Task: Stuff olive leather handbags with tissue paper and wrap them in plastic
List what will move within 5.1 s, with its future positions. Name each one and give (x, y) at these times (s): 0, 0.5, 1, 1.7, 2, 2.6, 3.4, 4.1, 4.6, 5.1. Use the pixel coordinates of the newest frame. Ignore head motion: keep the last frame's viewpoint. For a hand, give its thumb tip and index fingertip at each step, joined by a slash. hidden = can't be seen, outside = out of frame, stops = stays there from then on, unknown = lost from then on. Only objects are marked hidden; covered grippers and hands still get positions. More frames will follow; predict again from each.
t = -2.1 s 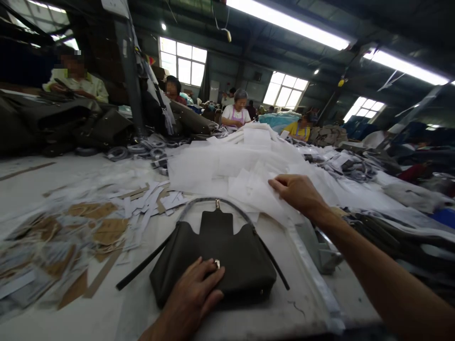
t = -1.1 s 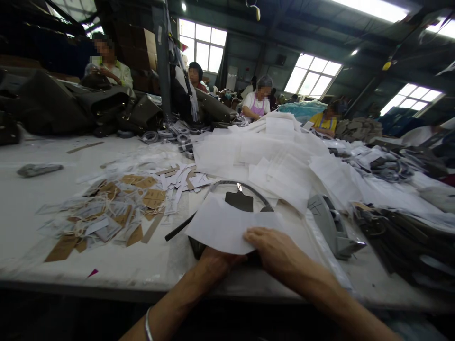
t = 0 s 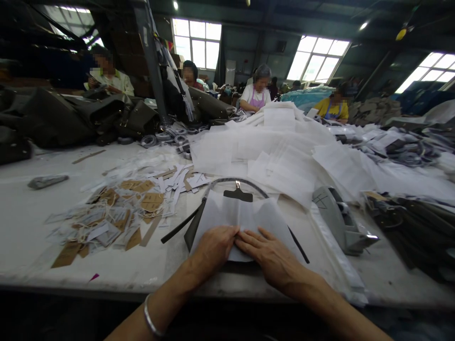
left hand: (234, 235)/(242, 229) (235, 237)/(238, 237) (229, 235)/(227, 236) (230, 237)/(232, 238) (232, 241)/(238, 239) (237, 238)/(237, 239) (243, 239)/(242, 231) (237, 219)/(233, 213) (239, 217)/(228, 212) (239, 216)/(229, 213)
right hand: (261, 255)/(234, 240) (244, 241)/(236, 239) (239, 233)/(234, 232) (240, 229)/(235, 233) (243, 233)/(238, 233) (241, 239)/(236, 238) (243, 211)/(239, 213) (240, 215)/(241, 215) (239, 209)/(244, 216) (245, 203)/(253, 191)

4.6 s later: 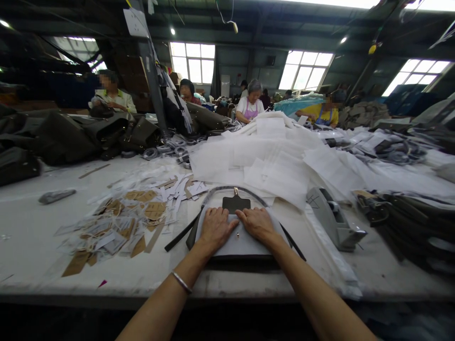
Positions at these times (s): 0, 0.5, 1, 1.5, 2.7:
left hand: (237, 221)/(227, 217) (237, 220)/(228, 218) (226, 217)/(227, 220) (229, 232)/(240, 236) (241, 266)/(241, 255)
right hand: (237, 213)/(242, 220) (243, 207)/(249, 196) (245, 208)/(244, 218) (238, 221)/(244, 222) (240, 239)/(237, 249)

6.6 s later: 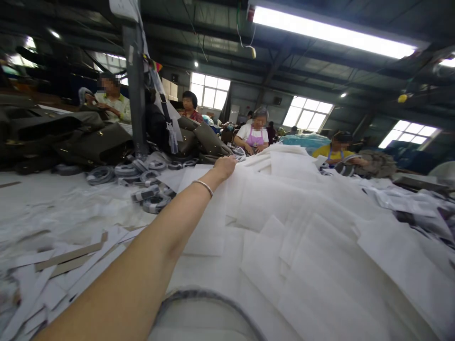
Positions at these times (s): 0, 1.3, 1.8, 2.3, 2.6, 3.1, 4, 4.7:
folded white foam pad: (242, 165) (200, 169) (192, 226) hidden hidden hidden hidden hidden
left hand: (240, 169)/(239, 164) (195, 171)/(193, 164) (179, 225)/(179, 216) unknown

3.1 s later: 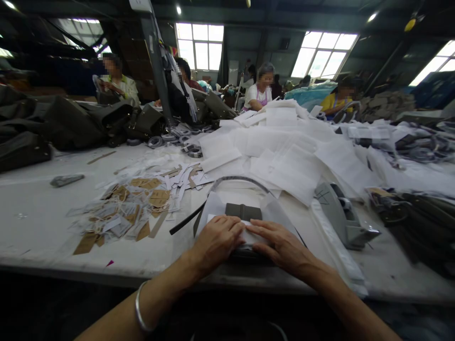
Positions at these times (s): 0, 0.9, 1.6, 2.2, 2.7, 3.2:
folded white foam pad: (245, 234) (245, 237) (247, 240) (241, 234) (236, 229) (240, 232)
left hand: (245, 240)/(245, 234) (243, 250)/(247, 241) (238, 268)/(247, 237) (218, 236)/(240, 231) (211, 236)/(231, 234) (235, 243)/(249, 230)
right hand: (256, 246)/(247, 228) (264, 249)/(251, 235) (256, 262)/(246, 233) (254, 244)/(245, 231) (251, 240)/(246, 225) (242, 247)/(250, 224)

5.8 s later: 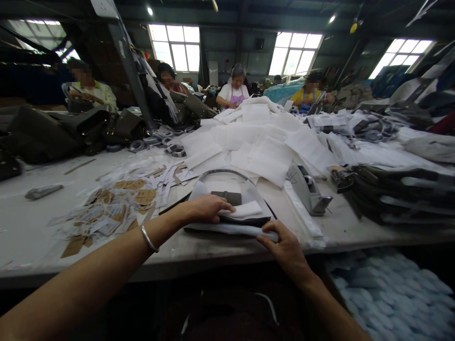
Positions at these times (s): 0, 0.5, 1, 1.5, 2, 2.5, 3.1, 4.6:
folded white foam pad: (231, 211) (228, 214) (227, 215) (226, 213) (227, 210) (215, 202) (214, 208) (215, 208)
long white foam roll: (231, 229) (223, 229) (203, 223) stops
left hand: (216, 218)/(236, 212) (224, 226)/(234, 216) (224, 228)/(232, 216) (226, 229)/(232, 216) (223, 221)/(231, 211) (217, 213)/(223, 202) (216, 219)/(223, 210) (215, 218)/(225, 208)
right hand: (263, 236)/(266, 234) (261, 231)/(262, 228) (242, 225)/(232, 215) (240, 228)/(232, 215) (234, 225)/(231, 211) (228, 210)/(224, 202) (235, 219)/(222, 208) (268, 181)/(268, 184)

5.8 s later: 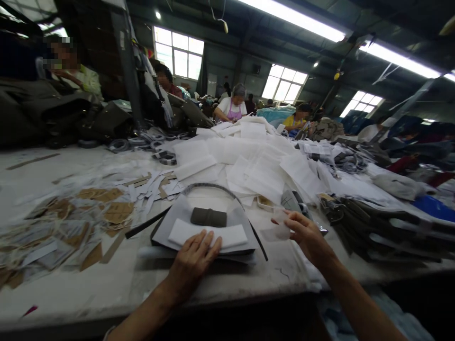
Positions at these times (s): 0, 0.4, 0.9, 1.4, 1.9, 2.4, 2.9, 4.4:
olive leather handbag: (206, 230) (206, 230) (206, 230) (206, 230) (206, 230) (206, 230) (206, 230) (196, 227)
white tissue paper sheet: (205, 228) (205, 228) (205, 228) (205, 228) (205, 228) (205, 228) (205, 228) (190, 224)
folded white foam pad: (208, 236) (208, 236) (208, 236) (208, 236) (208, 236) (208, 236) (208, 236) (189, 229)
translucent wrapping strip: (277, 226) (231, 227) (234, 227) (234, 266) (230, 247) (233, 246) (233, 246) (212, 240)
left hand: (208, 252)/(220, 240) (211, 254)/(219, 242) (214, 252)/(220, 243) (212, 256)/(222, 240) (212, 256)/(230, 246) (212, 254)/(229, 243) (212, 252)/(228, 242) (186, 244)/(202, 236)
right hand: (282, 219)/(285, 226) (222, 250)/(220, 234) (237, 233)/(236, 239) (231, 260)/(227, 271) (227, 256)/(240, 269) (250, 220)/(246, 212) (255, 183)/(249, 181) (238, 213)/(233, 213)

